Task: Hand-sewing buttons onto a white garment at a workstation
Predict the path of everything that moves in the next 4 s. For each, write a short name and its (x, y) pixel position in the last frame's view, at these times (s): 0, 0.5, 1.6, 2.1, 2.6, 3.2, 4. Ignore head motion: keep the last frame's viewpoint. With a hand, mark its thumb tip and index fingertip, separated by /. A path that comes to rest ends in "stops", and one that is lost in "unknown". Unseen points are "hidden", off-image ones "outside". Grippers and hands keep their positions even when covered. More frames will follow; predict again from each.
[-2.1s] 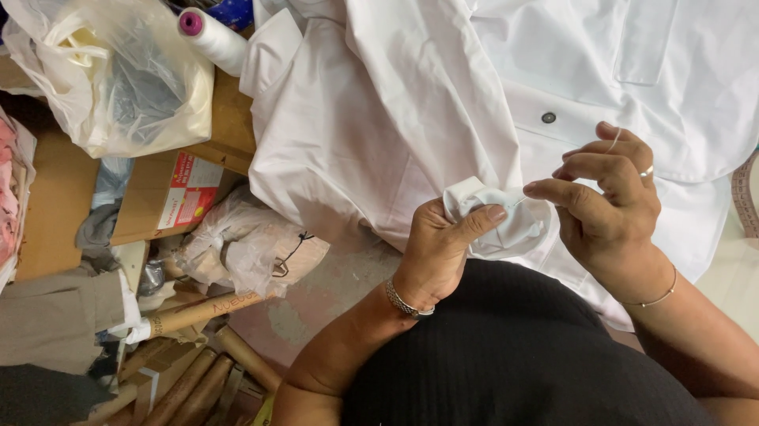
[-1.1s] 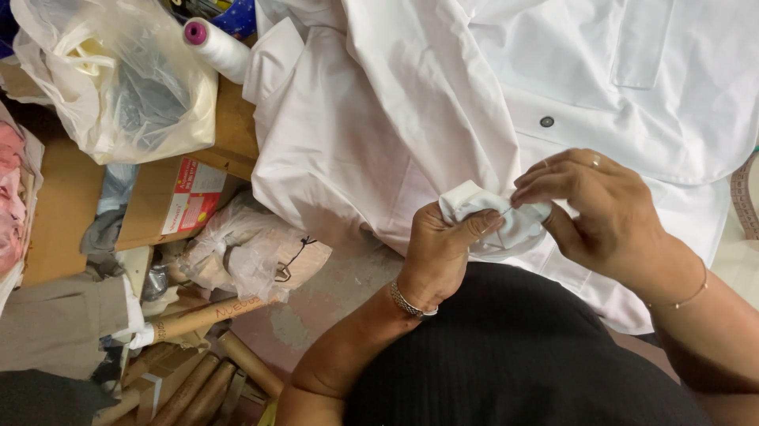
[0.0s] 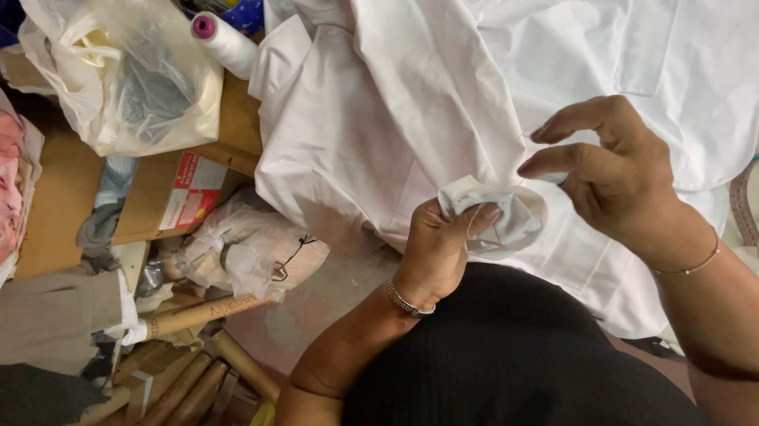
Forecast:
sewing needle with white thread: (517, 186) (518, 195) (506, 197) (471, 211) (441, 328) (508, 193) (509, 190)
right hand: (576, 139)/(531, 174) (556, 143)/(531, 179) (547, 177)/(518, 192) (505, 197)/(489, 200) outside/(465, 422) (564, 143)/(520, 175) (557, 137)/(520, 174)

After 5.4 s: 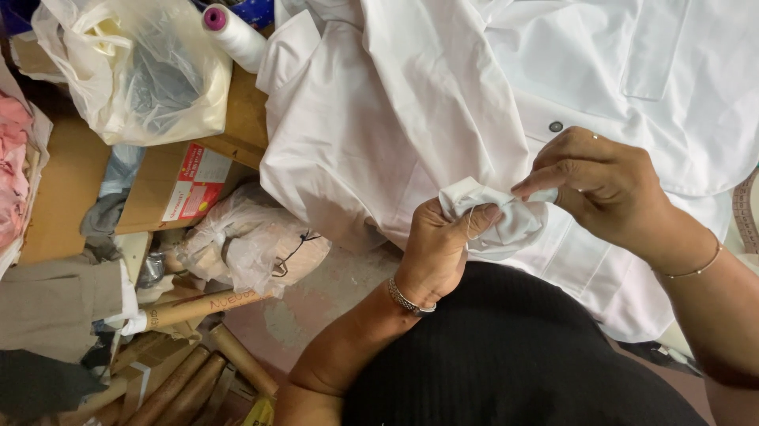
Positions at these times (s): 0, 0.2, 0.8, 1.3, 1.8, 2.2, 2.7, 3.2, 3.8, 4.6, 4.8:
sewing needle with white thread: (510, 199) (516, 195) (514, 200) (511, 201) (507, 202) (504, 202) (480, 210) (452, 336) (517, 190) stops
left hand: (495, 211)/(495, 198) (493, 213)/(493, 201) (493, 211)/(498, 205) (494, 212)/(498, 204) (494, 211)/(499, 206) (494, 212)/(496, 203) (491, 206)/(487, 212) (493, 200)/(494, 199) (486, 206)/(489, 200) (492, 209)/(494, 200) (493, 209)/(495, 200)
right hand: (550, 170)/(520, 189) (566, 162)/(529, 186) (565, 152)/(528, 188) (563, 156)/(525, 191) (544, 181)/(517, 192) (535, 204)/(516, 194) (484, 217)/(496, 223) outside (564, 155)/(532, 180) (554, 161)/(535, 184) (557, 162)/(531, 183)

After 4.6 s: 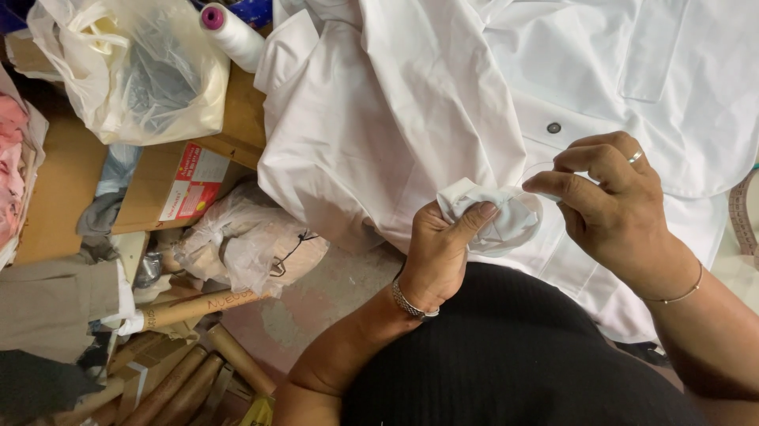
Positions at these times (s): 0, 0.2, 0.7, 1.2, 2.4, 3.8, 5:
sewing needle with white thread: (519, 193) (517, 194) (507, 200) (501, 204) hidden (536, 190) hidden
left hand: (491, 207)/(493, 198) (492, 208)/(494, 199) (493, 210)/(493, 200) (492, 209)/(494, 202) (492, 207)/(494, 200) (496, 222)/(488, 203) (583, 227)/(597, 180)
right hand: (552, 160)/(533, 183) (556, 161)/(530, 182) (565, 171)/(516, 191) (549, 199)/(514, 203) (539, 192)/(529, 205) (517, 203)/(557, 212) (635, 181)/(614, 184)

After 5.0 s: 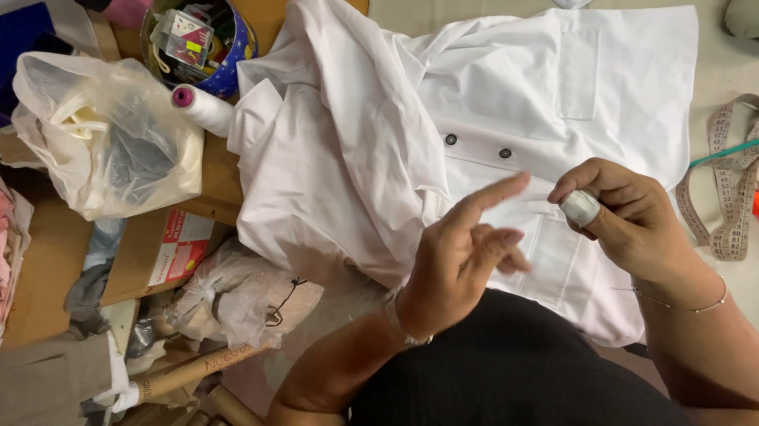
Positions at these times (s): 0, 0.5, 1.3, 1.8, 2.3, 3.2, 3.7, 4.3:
left hand: (522, 249)/(528, 205) (541, 246)/(547, 242) (504, 232)/(516, 228) (502, 283)/(480, 298) (495, 329)/(464, 333) (445, 277)/(443, 285) (464, 265)/(470, 278) (467, 255)/(469, 237)
right hand: (567, 199)/(553, 204) (582, 181)/(570, 179) (527, 263)/(520, 266) (531, 289)/(522, 297) (505, 311)/(500, 320) (541, 269)/(520, 286) (612, 212)/(617, 197) (500, 259)/(507, 191)

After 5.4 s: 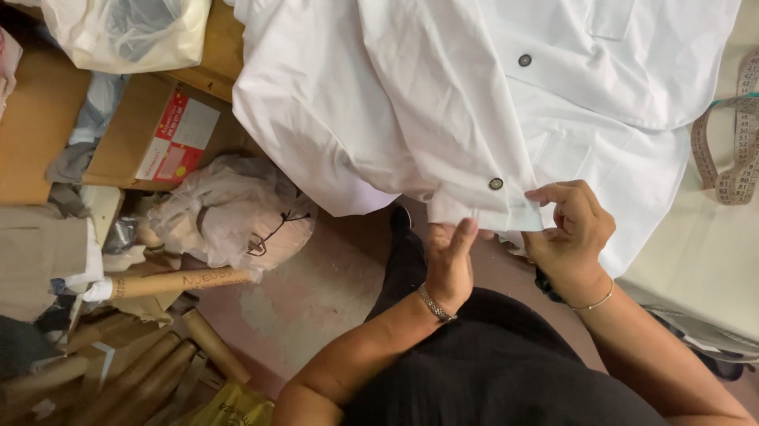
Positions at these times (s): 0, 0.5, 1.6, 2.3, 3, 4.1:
white buttoned jacket: (474, 83) (478, 82) (466, 91) (466, 97) (464, 95) (461, 80)
left hand: (472, 218)/(475, 224) (478, 167)/(467, 163) (468, 183)/(448, 170) (468, 187)/(447, 173) (456, 178)/(441, 168) (416, 177)/(401, 167)
right hand: (529, 206)/(538, 204) (532, 270)/(517, 247) (500, 218)/(492, 242) (482, 208)/(480, 209) (474, 197)/(473, 189) (497, 218)/(492, 206)

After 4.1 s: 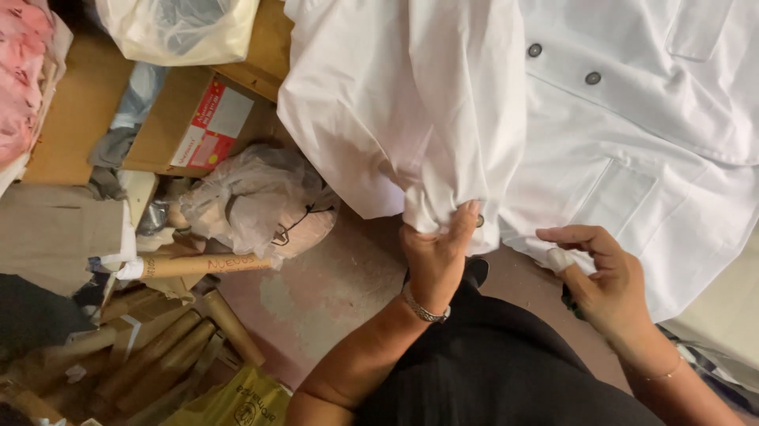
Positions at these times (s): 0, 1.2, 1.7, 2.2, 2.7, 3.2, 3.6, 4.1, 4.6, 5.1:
white buttoned jacket: (528, 101) (544, 71) (558, 59) (550, 66) stops
sewing needle with white thread: hidden outside (669, 127) (550, 147) (539, 155) (539, 154) (536, 156) (533, 152) (533, 157) (522, 160)
left hand: (474, 206)/(458, 193) (506, 129)/(500, 123) (543, 117)/(532, 108) (529, 131)/(517, 117) (521, 145)/(507, 125) (522, 146)/(505, 125) (521, 145)/(508, 128) (520, 151)/(513, 133) (523, 153)/(515, 137) (526, 157)/(522, 147)
right hand: (552, 250)/(547, 237) outside outside (562, 155)/(557, 154) (552, 162)/(546, 160) (552, 161)/(548, 161) (549, 162)/(543, 163) (540, 159)/(536, 153) (549, 159)/(538, 156) (541, 158)/(551, 147)

